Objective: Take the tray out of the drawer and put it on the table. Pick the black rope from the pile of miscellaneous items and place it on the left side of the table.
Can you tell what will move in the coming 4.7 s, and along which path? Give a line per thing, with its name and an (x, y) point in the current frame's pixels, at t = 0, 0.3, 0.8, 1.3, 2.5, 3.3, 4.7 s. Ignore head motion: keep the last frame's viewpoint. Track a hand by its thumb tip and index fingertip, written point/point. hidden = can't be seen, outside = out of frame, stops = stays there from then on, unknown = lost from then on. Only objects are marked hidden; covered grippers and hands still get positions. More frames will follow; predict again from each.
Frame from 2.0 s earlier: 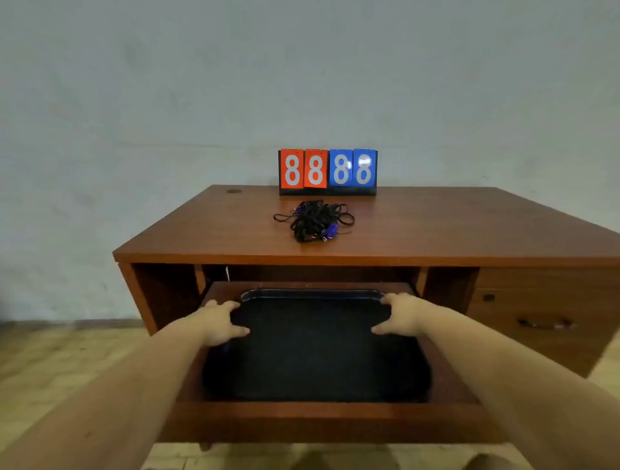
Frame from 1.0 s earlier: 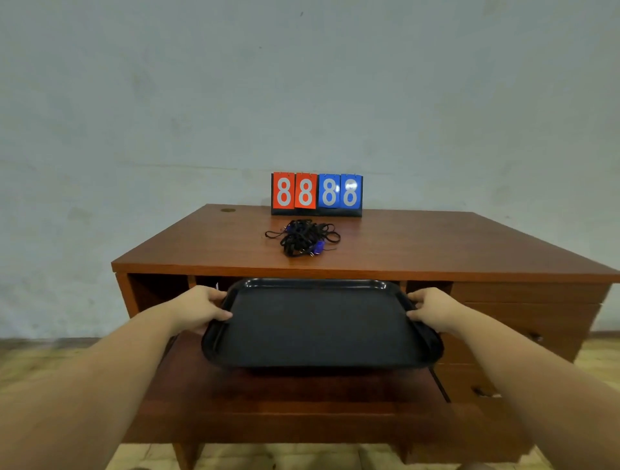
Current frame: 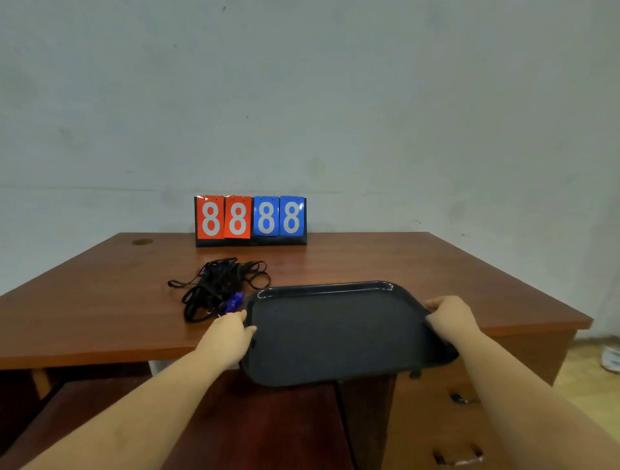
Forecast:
black plastic tray: (342, 330) (341, 309) (337, 296) (329, 288) stops
bundle of black rope: (215, 287) (215, 287) (215, 287) (215, 287) (212, 285) (226, 292) (103, 240)
left hand: (255, 323)/(248, 310) (255, 304)/(255, 298) (258, 288)/(259, 291) (263, 276)/(266, 267) (188, 298)/(184, 267) (217, 278)/(216, 268) (87, 211)/(89, 203)
right hand: (433, 318)/(422, 309) (422, 298)/(409, 291) (399, 285)/(401, 280) (298, 284)/(314, 267) (197, 300)/(225, 261) (225, 281)/(226, 271) (105, 217)/(107, 206)

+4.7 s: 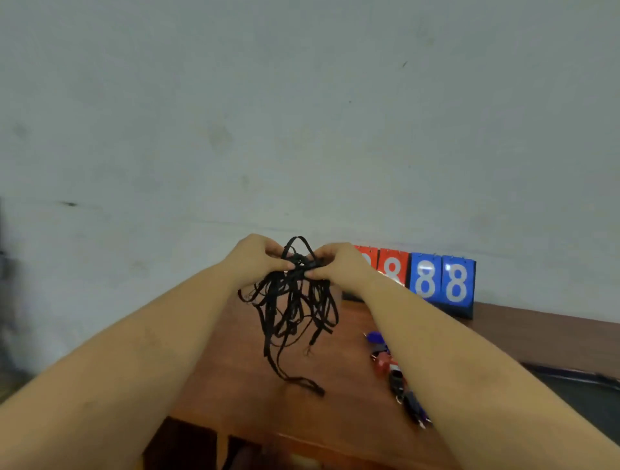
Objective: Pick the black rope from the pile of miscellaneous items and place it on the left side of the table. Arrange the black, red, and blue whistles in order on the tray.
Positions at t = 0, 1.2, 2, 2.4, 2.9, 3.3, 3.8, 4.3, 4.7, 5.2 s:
bundle of black rope: (294, 296) (274, 373) stops
black whistle: hidden hidden (386, 378) (387, 371) (381, 372) (384, 366) (484, 360) (474, 364) (468, 366) (467, 366)
black whistle: hidden hidden (410, 386) (407, 387) (400, 382) (410, 361) (504, 364) (488, 369) stops
left hand: (294, 267)/(294, 257) (410, 400)/(413, 383) (392, 378)/(397, 363) (388, 376)/(385, 360) (382, 374)/(381, 356) (387, 373)/(384, 350) (489, 369)/(481, 351) (482, 363)/(466, 352) (475, 364)/(466, 346) (476, 364)/(465, 347)
right hand: (308, 275)/(307, 262) (409, 413)/(407, 387) (409, 388)/(407, 361) (403, 394)/(402, 366) (393, 384)/(397, 369) (405, 369)/(411, 353) (503, 374)/(505, 353) (485, 377)/(485, 363) (489, 377)/(480, 360) (486, 372)/(480, 356)

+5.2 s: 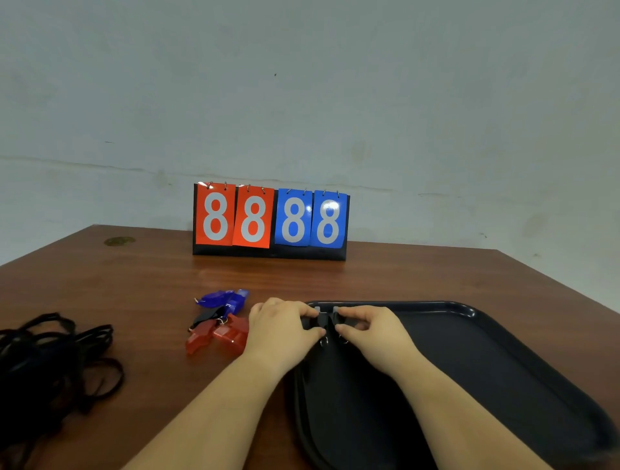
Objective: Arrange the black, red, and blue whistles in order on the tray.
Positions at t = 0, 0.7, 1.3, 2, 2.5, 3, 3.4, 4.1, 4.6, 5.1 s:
black whistle: (207, 317) (207, 317) (214, 312) (203, 316) (204, 316) (202, 283) (277, 271) (373, 308) (366, 316) (365, 319)
red whistle: (238, 323) (238, 323) (238, 323) (238, 321) (239, 317) (247, 294) (324, 273) (389, 303) (388, 319) (382, 319)
left hand: (325, 317)/(318, 297) (219, 291)/(224, 281) (215, 311)/(214, 300) (213, 318)/(209, 314) (203, 318)/(203, 304) (206, 284)/(200, 264) (288, 273)/(278, 252) (384, 309)/(369, 295) (376, 312)/(365, 300) (377, 318)/(361, 300)
right hand: (337, 324)/(334, 304) (251, 302)/(252, 293) (243, 310)/(240, 303) (236, 316)/(239, 312) (233, 318)/(237, 306) (241, 288)/(249, 276) (316, 267)/(322, 255) (381, 299)/(383, 290) (383, 316)/(384, 305) (375, 322)/(376, 307)

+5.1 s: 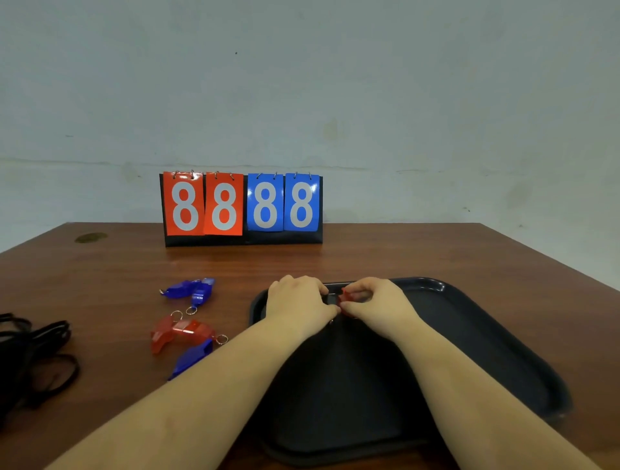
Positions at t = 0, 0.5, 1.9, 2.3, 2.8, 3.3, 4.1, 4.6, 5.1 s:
red whistle: (163, 332) hidden (159, 315) (268, 328) (332, 367) (330, 374) (317, 367) (317, 361) (315, 363)
red whistle: (194, 331) (194, 331) (202, 311) (309, 325) (372, 356) (383, 357) (368, 359) (372, 362) (370, 364)
left hand: (341, 298)/(327, 282) (250, 284)/(245, 266) (167, 323)/(166, 290) (278, 343)/(283, 311) (342, 387)/(342, 349) (333, 379)/(343, 352) (317, 345)/(313, 334) (315, 352)/(314, 341) (323, 376)/(321, 344)
right hand: (341, 303)/(343, 288) (335, 289)/(341, 273) (190, 312)/(196, 301) (301, 329)/(309, 321) (362, 360)/(369, 342) (378, 361)/(379, 342) (364, 366)/(370, 338) (361, 364)/(365, 333) (358, 376)/(365, 335)

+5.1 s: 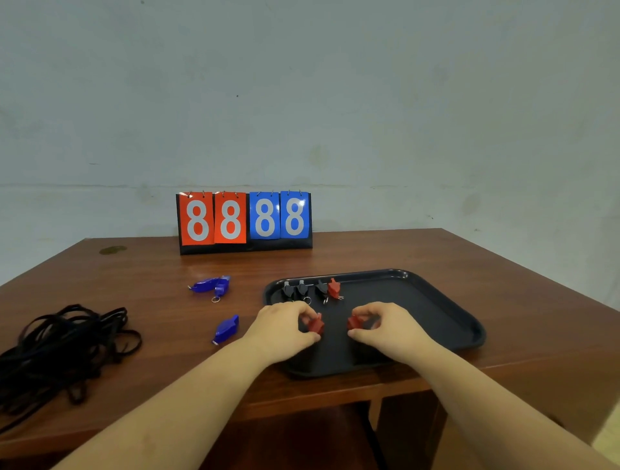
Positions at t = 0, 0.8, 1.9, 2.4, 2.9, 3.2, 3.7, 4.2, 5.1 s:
red whistle: (316, 325) (349, 286) hidden (354, 285) stops
red whistle: (355, 323) (375, 286) hidden (367, 284) stops
blue whistle: (227, 329) (227, 329) hidden (221, 330) (205, 330) (186, 305) (190, 304) (190, 307) (196, 306)
blue whistle: (221, 286) (221, 286) (221, 286) (221, 286) (221, 286) (221, 286) (223, 284) (222, 297) (235, 296)
left hand: (323, 330)/(319, 311) (361, 289)/(347, 277) (266, 302)/(265, 293) (217, 340)/(217, 316) (208, 334)/(207, 309) (190, 309)/(186, 293) (191, 302)/(190, 289) (193, 307)/(191, 294) (198, 320)/(195, 296)
right hand: (347, 329)/(350, 305) (371, 293)/(372, 280) (339, 292)/(337, 280) (226, 327)/(224, 317) (217, 328)/(208, 319) (215, 303)/(213, 295) (211, 291)/(222, 272) (216, 294)/(222, 288) (230, 303)/(235, 282)

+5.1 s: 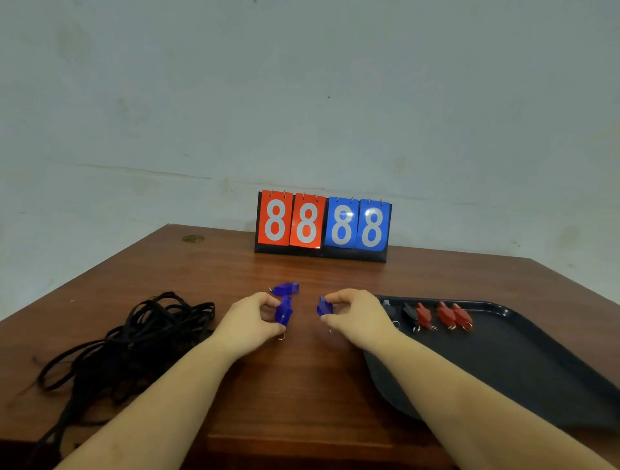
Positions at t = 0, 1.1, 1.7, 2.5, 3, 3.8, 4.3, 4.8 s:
blue whistle: (283, 312) (482, 306) (480, 317) stops
blue whistle: (325, 309) (503, 314) (497, 318) stops
blue whistle: (285, 290) (285, 290) (285, 290) (291, 290) (294, 290) (294, 297) (296, 301) (310, 283)
left hand: (286, 328)/(282, 302) (498, 310)/(469, 297) (483, 306)/(459, 293) (302, 293)/(295, 279) (293, 290)/(290, 276) (293, 290)/(290, 292) (287, 289)/(288, 289) (303, 274)/(304, 273)
right hand: (321, 316)/(324, 293) (505, 323)/(504, 308) (499, 319)/(500, 305) (325, 298)/(324, 286) (297, 294)/(300, 275) (291, 300)/(295, 290) (298, 299)/(297, 287) (314, 283)/(313, 272)

